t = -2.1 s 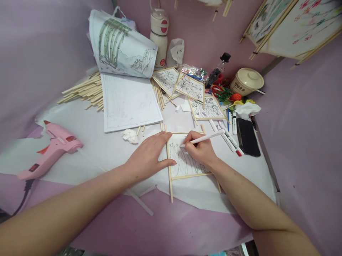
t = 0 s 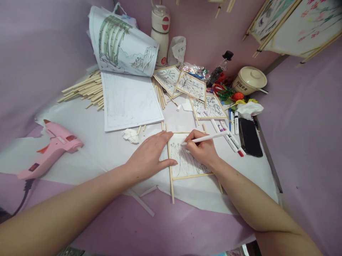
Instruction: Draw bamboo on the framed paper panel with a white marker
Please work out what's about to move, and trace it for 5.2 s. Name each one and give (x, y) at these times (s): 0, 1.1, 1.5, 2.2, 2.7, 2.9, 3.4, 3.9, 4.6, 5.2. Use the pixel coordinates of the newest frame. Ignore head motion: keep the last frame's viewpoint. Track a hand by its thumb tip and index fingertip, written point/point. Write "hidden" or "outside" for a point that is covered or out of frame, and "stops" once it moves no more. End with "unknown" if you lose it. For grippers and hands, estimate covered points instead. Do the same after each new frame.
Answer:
white marker pen: (205, 138) (205, 138) (205, 138) (204, 138) (205, 139) (206, 138) (203, 139) (211, 137) (238, 142) (218, 159)
left hand: (175, 162)/(173, 135) (175, 161)/(173, 134) (175, 162)/(173, 134) (176, 161)/(173, 135) (175, 162)/(173, 135) (175, 162)/(173, 135) (174, 161)/(173, 135) (173, 161)/(172, 134) (177, 161)/(175, 145) (180, 205)/(181, 193)
right hand: (189, 143)/(188, 145) (189, 143)/(189, 145) (189, 143)/(189, 145) (189, 144)/(189, 146) (189, 143)/(190, 146) (191, 143)/(190, 145) (189, 143)/(189, 145) (193, 139)/(192, 141) (209, 132)/(207, 127) (195, 150)/(195, 151)

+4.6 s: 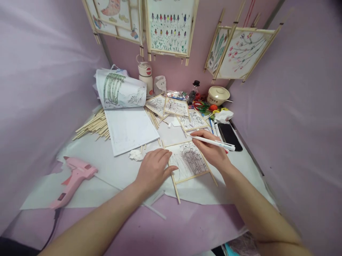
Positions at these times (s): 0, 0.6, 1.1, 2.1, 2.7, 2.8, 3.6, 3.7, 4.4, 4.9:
white marker pen: (213, 142) (205, 158) (204, 162) (211, 171) (219, 164) (220, 163) (201, 153) stops
left hand: (176, 167)/(172, 155) (185, 200)/(185, 193) (184, 196)/(183, 189) (183, 193)/(182, 188) (183, 194)/(183, 191) (184, 193)/(186, 184) (185, 191)/(186, 169) stops
right hand: (193, 140)/(191, 136) (188, 155)/(189, 156) (186, 159)/(186, 160) (194, 158)/(194, 157) (204, 154)/(203, 156) (203, 154)/(201, 158) (189, 155)/(191, 159) stops

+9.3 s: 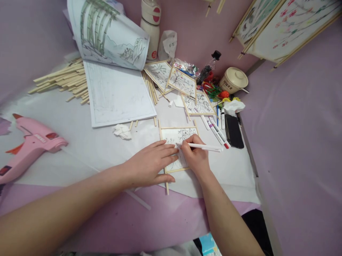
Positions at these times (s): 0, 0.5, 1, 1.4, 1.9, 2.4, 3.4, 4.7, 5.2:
white marker pen: (201, 146) (202, 146) (202, 147) (203, 148) (202, 148) (204, 148) (202, 147) (224, 148) (221, 148)
left hand: (175, 181)/(180, 159) (175, 181)/(180, 159) (175, 181)/(180, 159) (175, 181)/(180, 159) (175, 181)/(180, 159) (175, 181)/(180, 159) (175, 181)/(181, 159) (176, 176)/(172, 169) (176, 175)/(168, 172)
right hand: (185, 142)/(187, 148) (186, 143)/(187, 149) (186, 143)/(187, 149) (186, 143)/(188, 148) (186, 143)/(187, 149) (187, 143)/(189, 149) (185, 143)/(188, 150) (201, 141)/(200, 144) (197, 139)/(199, 145)

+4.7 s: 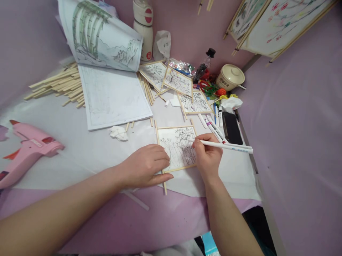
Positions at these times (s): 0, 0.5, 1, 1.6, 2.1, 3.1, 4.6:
white marker pen: (220, 145) (217, 146) (210, 149) (204, 147) stops
left hand: (173, 175)/(169, 169) (173, 174)/(165, 171) (173, 174)/(174, 163) (172, 181)/(176, 161) (173, 186)/(177, 159) stops
right hand: (197, 139)/(196, 142) (192, 137)/(195, 144) (189, 144)/(187, 145) (187, 146)/(185, 150) stops

